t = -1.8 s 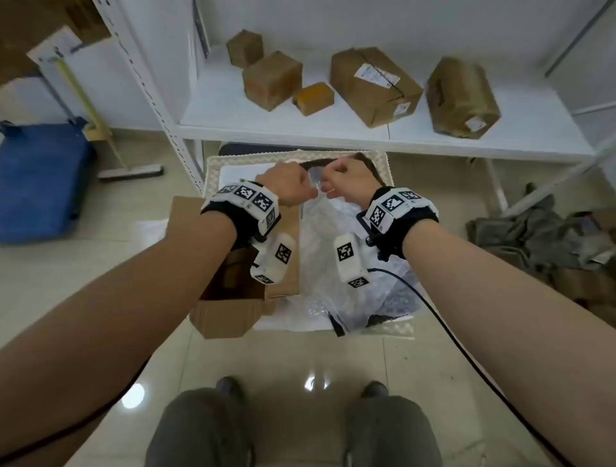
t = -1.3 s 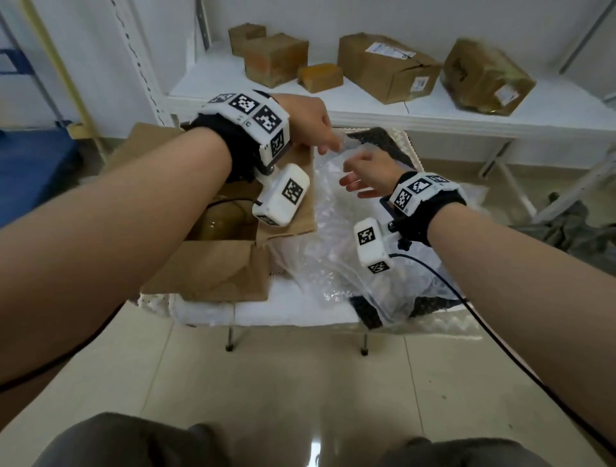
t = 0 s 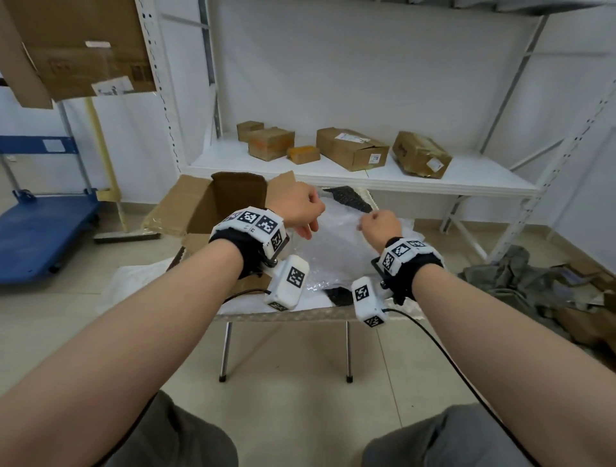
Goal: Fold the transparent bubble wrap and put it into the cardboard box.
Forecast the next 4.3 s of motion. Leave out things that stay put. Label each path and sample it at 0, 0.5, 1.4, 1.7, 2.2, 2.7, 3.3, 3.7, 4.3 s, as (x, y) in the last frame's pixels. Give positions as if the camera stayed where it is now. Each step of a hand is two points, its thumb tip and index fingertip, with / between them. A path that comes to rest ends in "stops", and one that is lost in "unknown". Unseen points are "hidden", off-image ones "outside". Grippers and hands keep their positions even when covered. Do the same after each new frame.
whitish transparent bubble wrap sheet: (339, 241) (365, 204) (343, 273) (335, 283) (342, 283) (344, 266) (358, 280) (356, 278) (348, 260)
left hand: (319, 206)/(318, 215) (358, 223)/(331, 206) (333, 267)/(333, 262) (324, 256)/(324, 252) (322, 271)/(321, 268) (317, 268)/(327, 260) (306, 234)/(314, 255) (324, 271)/(322, 268) (312, 255)/(317, 249)
right hand: (368, 216)/(359, 229) (381, 200)/(377, 211) (361, 261)/(360, 252) (355, 262)/(355, 262) (381, 241)/(376, 247) (367, 273)/(361, 260) (384, 273)/(390, 270) (386, 258)/(373, 253) (368, 271)/(365, 255)

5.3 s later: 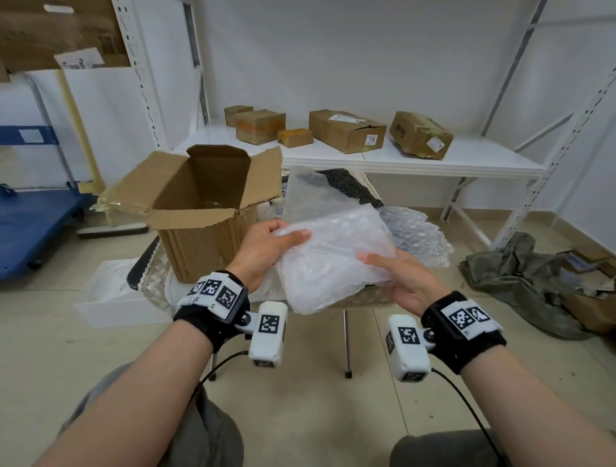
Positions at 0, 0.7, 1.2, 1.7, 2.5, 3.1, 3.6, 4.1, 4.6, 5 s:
whitish transparent bubble wrap sheet: (334, 257) (322, 177) (285, 106) (295, 133) (291, 135) (269, 144) (249, 175) (230, 187) (225, 191) (222, 189)
amber glass jar: hidden hidden hidden hidden (232, 213) (228, 213) (208, 195) (210, 149) (204, 137) (202, 138)
left hand: (309, 237)/(299, 235) (304, 122)/(301, 115) (234, 122)/(238, 120) (219, 242)/(242, 218) (221, 213)/(225, 187) (220, 213)/(216, 209) (201, 158)/(200, 163) (192, 130)/(196, 129) (181, 119)/(186, 123) (183, 119)/(187, 113)
right hand: (358, 259)/(359, 245) (350, 120)/(346, 115) (301, 126)/(298, 114) (307, 150)/(307, 142) (307, 148)/(308, 138) (283, 158)/(275, 141) (266, 170)/(269, 171) (253, 179)/(261, 175) (196, 169)/(232, 174) (238, 154)/(238, 141)

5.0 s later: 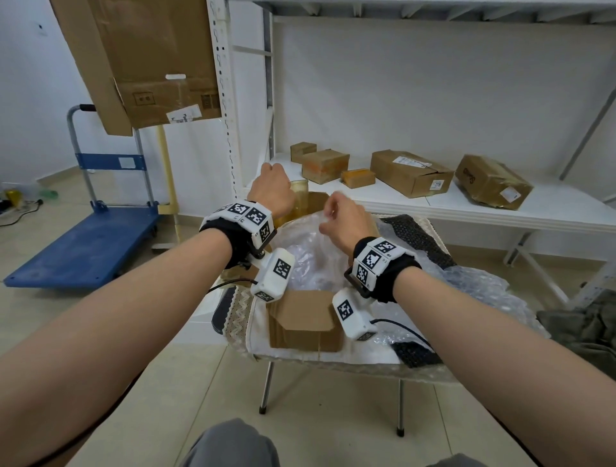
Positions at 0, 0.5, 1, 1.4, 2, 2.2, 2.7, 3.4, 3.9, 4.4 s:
whitish transparent bubble wrap sheet: (310, 255) (307, 278) hidden hidden hidden hidden hidden hidden hidden hidden
amber glass jar: (294, 204) (304, 223) (313, 265) (313, 277) (315, 276) (315, 278) (317, 277) (314, 277) (320, 276) (319, 278)
left hand: (280, 188)/(282, 180) (292, 178)/(299, 172) (302, 239)/(299, 248) (299, 261)/(302, 267) (305, 283)/(311, 261) (301, 289)/(317, 266) (299, 293)/(311, 276) (302, 291)/(311, 255) (317, 294)/(321, 245) (308, 295)/(321, 263)
right hand: (327, 224)/(328, 211) (312, 231)/(322, 214) (301, 256)/(332, 226) (304, 275)/(325, 249) (322, 265)/(322, 262) (318, 265)/(320, 262) (336, 268)/(325, 256) (339, 271)/(327, 254) (338, 271)/(332, 239) (338, 271)/(335, 238)

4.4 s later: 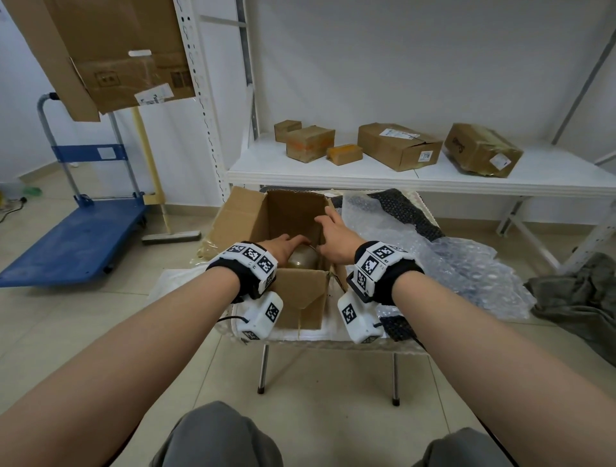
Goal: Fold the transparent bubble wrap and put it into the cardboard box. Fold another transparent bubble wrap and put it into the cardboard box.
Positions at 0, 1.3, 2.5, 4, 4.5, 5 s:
clear small-bubble wrap sheet: (375, 226) (425, 254) (522, 222) (522, 168) (607, 195) outside
left hand: (292, 276)/(305, 242) (371, 261)/(370, 257) (381, 219)/(383, 235) (377, 168)/(386, 182) (405, 169)/(398, 160) (381, 190)/(385, 167)
right hand: (321, 249)/(317, 215) (397, 293)/(412, 279) (465, 231)/(483, 196) (409, 287)/(412, 281) (471, 218)/(477, 194) (491, 217)/(491, 208)

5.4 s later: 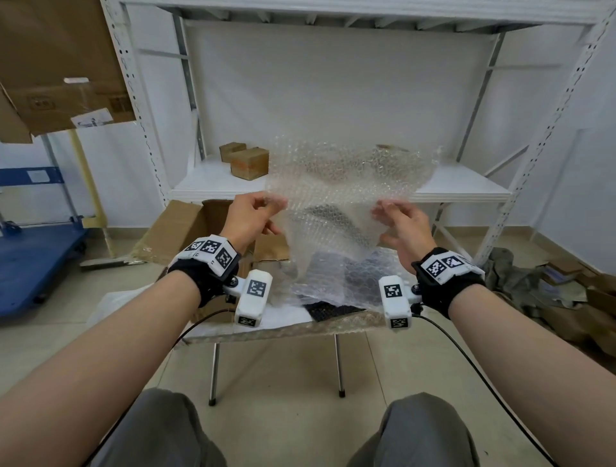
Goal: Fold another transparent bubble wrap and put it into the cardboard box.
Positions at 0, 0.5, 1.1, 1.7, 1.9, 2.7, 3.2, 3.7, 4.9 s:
clear small-bubble wrap sheet: (342, 193) (340, 193) (329, 225) (311, 230) (311, 222) (316, 244) (328, 264) (325, 290) (325, 290)
clear large-bubble wrap sheet: (354, 277) (354, 277) (354, 277) (354, 277) (354, 277) (354, 277) (348, 292) (366, 282) (347, 266)
left hand: (285, 199)/(284, 202) (283, 196)/(288, 205) (302, 183)/(296, 181) (287, 214)/(272, 210) (277, 209)/(266, 197) (302, 220)/(301, 214) (332, 302)/(333, 283) (319, 242)/(317, 250) (307, 212)/(302, 205)
right hand: (382, 203)/(379, 203) (387, 205)/(381, 218) (359, 229)/(346, 255) (348, 254)/(348, 252) (355, 242)/(368, 217) (337, 241)/(344, 247) (375, 262)/(372, 264) (447, 245)/(421, 245) (408, 225)/(398, 226)

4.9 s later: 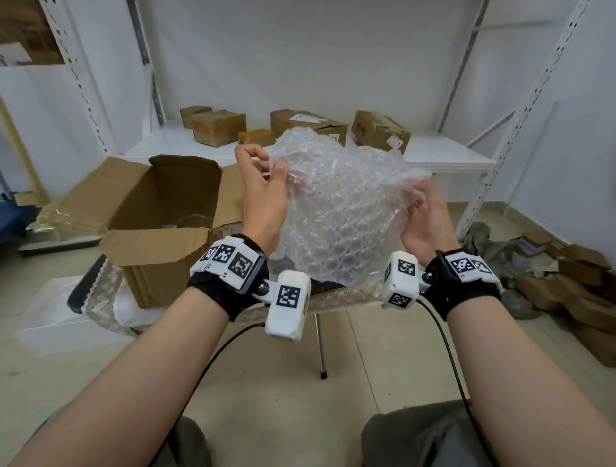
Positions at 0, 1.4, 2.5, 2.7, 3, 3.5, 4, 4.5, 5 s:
clear large-bubble wrap sheet: (342, 207) (336, 195) (337, 190) (322, 179) (335, 207) (343, 204) stops
left hand: (282, 163)/(274, 153) (299, 183)/(294, 186) (318, 188)/(299, 195) (310, 205)/(302, 194) (313, 207)/(314, 204) (320, 216)/(317, 194) (313, 198)/(314, 187) (311, 212)/(315, 189) (282, 180)/(302, 192)
right hand: (404, 181)/(390, 184) (387, 198)/(399, 177) (359, 210)/(360, 206) (366, 209)/(373, 212) (389, 178)/(356, 195) (358, 209)/(350, 203) (362, 209)/(357, 198) (364, 206)/(358, 195) (394, 177)/(353, 187)

